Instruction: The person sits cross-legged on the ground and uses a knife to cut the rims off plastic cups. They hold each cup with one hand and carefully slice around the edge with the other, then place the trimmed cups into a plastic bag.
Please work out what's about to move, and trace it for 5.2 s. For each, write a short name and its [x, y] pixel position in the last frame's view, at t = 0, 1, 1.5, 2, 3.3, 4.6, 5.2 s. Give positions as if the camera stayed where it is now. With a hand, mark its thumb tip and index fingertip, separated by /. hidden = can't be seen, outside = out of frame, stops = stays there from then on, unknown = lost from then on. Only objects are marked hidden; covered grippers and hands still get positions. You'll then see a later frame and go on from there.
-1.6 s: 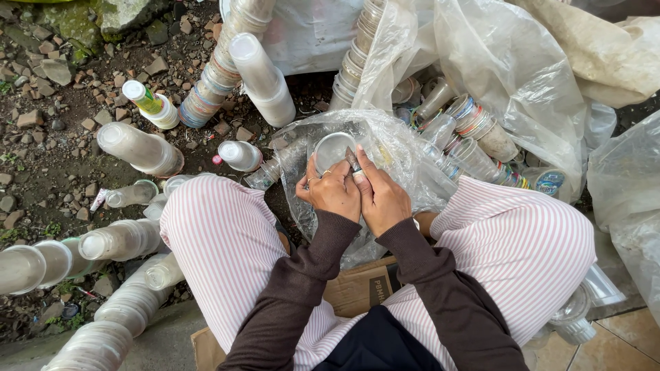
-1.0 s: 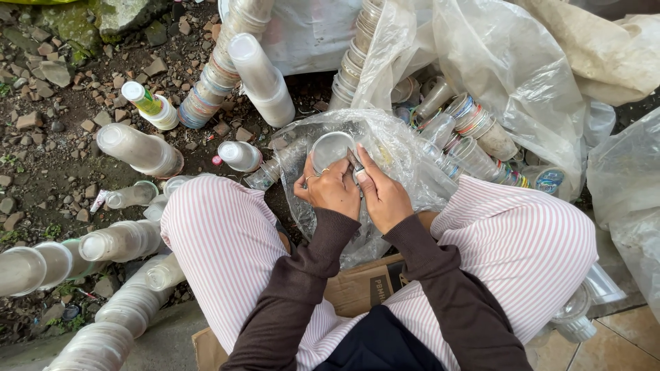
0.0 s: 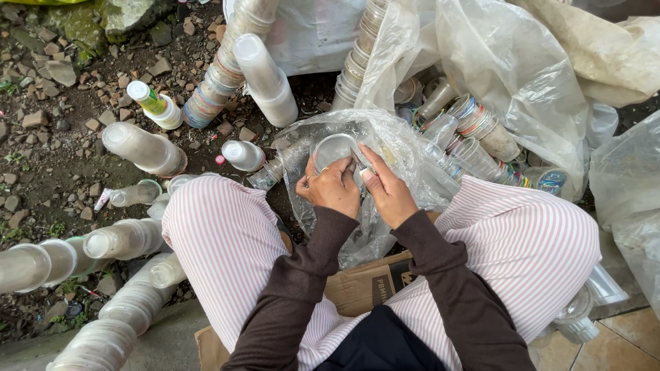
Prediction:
red and white utility knife: [365, 172] [387, 173] [367, 174] [369, 175] [372, 170] [373, 179] [373, 172]
left hand: [351, 165]/[352, 160] [360, 171]/[359, 171] [356, 167]/[356, 169] [357, 167]/[356, 172] [367, 177]/[356, 184] [361, 172]/[362, 169] [362, 178]/[364, 178]
right hand: [365, 170]/[358, 142] [380, 178]/[393, 183] [373, 180]/[366, 152] [370, 176]/[363, 148] [373, 174]/[366, 149] [375, 183]/[367, 152] [376, 177]/[369, 145]

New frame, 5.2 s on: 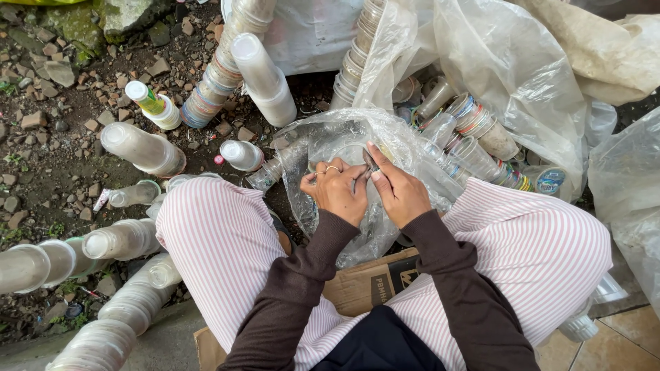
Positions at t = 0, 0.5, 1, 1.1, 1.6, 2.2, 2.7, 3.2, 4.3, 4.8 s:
red and white utility knife: [373, 170] [363, 174] [386, 160] [380, 169] [386, 158] [413, 170] [413, 167] [400, 163] [514, 124] [522, 134]
clear plastic cup: [349, 158] [341, 157] [340, 157] [341, 154] [354, 149] [356, 154] [377, 153] [106, 236] [157, 270] [142, 270]
left hand: [362, 176]/[365, 176] [352, 169]/[354, 170] [357, 170]/[356, 167] [358, 169]/[357, 166] [366, 166]/[365, 168] [325, 152]/[324, 145] [384, 183]/[363, 141] [100, 237]/[48, 256] [174, 257]/[139, 271] [129, 260]/[107, 269]
right hand: [377, 175]/[370, 143] [368, 181]/[357, 154] [387, 163]/[382, 137] [382, 166]/[372, 143] [386, 162]/[385, 148] [399, 161]/[399, 150] [390, 167]/[393, 146] [378, 161]/[383, 167] [498, 132]/[498, 136] [509, 143]/[516, 145]

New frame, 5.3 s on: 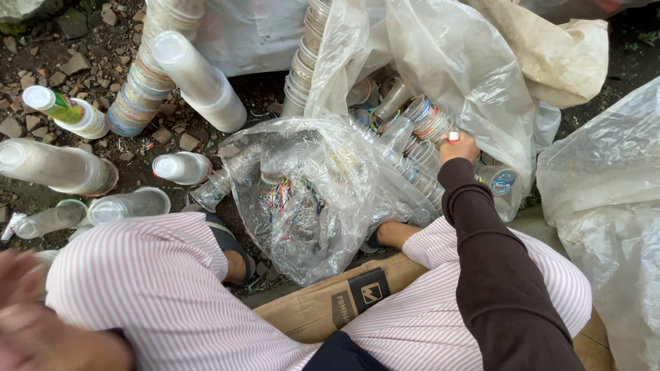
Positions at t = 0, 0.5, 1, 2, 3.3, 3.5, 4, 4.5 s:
red and white utility knife: [454, 137] [457, 124] [507, 127] [446, 214] [525, 137] [533, 132] [476, 138] [510, 116]
clear cup with blue rim: hidden hidden hidden [420, 213] [466, 137] [477, 133] [443, 148] [391, 217]
stack of cups with colorful rims: [432, 122] [439, 123] [448, 125] [412, 236] [420, 227] [418, 213] [405, 204] [405, 204]
clear cup with white rim: hidden hidden hidden hidden [480, 128] [492, 123] [481, 133] [473, 141]
left hand: [62, 292]/[44, 246] [183, 235]/[164, 214] [187, 236]/[168, 217] [439, 245]/[400, 190] [434, 169]/[401, 165] [421, 146]/[397, 154] [465, 169]/[427, 123] [414, 229]/[381, 203]
right hand: [446, 137]/[449, 140] [431, 127]/[426, 117] [460, 121]/[453, 114] [440, 225]/[439, 210] [509, 138]/[516, 130] [516, 135]/[524, 126] [459, 147]/[462, 138] [503, 123]/[505, 115]

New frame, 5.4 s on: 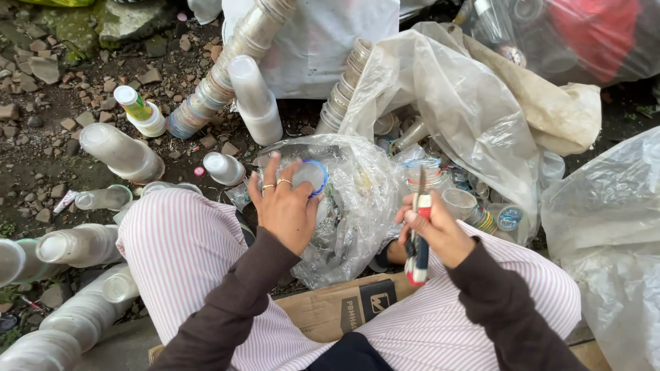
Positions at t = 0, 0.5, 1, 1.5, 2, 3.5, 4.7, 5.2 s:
red and white utility knife: [421, 214] [365, 215] [339, 209] [330, 203] [320, 191] [331, 193] [335, 189] [338, 190]
left hand: [320, 196]/[309, 194] [323, 199]/[322, 203] [314, 194]/[319, 195] [313, 195]/[317, 196] [310, 195]/[314, 199] [313, 190]/[316, 192] [317, 191]/[325, 195] [323, 188]/[322, 187]
right hand: [411, 206]/[406, 197] [366, 212]/[355, 201] [344, 214]/[338, 187] [335, 211]/[329, 185] [324, 200]/[321, 175] [336, 200]/[331, 176] [343, 192]/[337, 171] [343, 195]/[334, 174]

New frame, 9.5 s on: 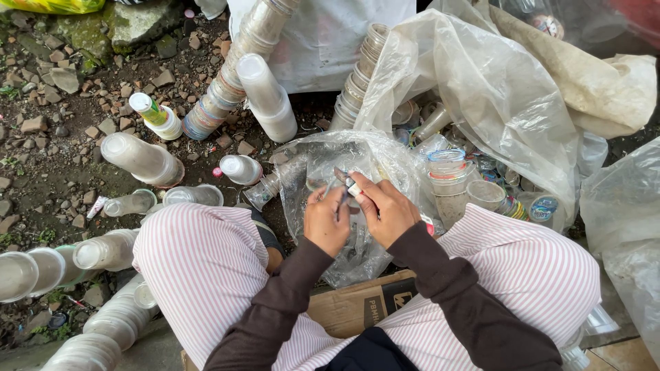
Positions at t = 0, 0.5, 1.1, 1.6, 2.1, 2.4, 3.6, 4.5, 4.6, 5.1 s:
red and white utility knife: [354, 190] [356, 191] [354, 201] [359, 191] [357, 199] [358, 196] [359, 201] [375, 214] [378, 217] [384, 213]
left hand: [341, 200]/[348, 198] [347, 203]/[349, 197] [334, 192]/[339, 198] [344, 199]/[350, 205] [336, 191]/[341, 191] [341, 193]/[348, 199] [339, 188]/[341, 187] [350, 190]/[345, 191] [347, 187]/[343, 187] [342, 188]/[341, 179]
right hand: [359, 200]/[350, 176] [362, 192]/[351, 173] [356, 207]/[349, 185] [362, 199]/[357, 175] [362, 204]/[353, 178] [362, 201]/[355, 174] [365, 202]/[352, 174] [373, 197]/[355, 180] [378, 196]/[357, 182] [387, 180]/[357, 184]

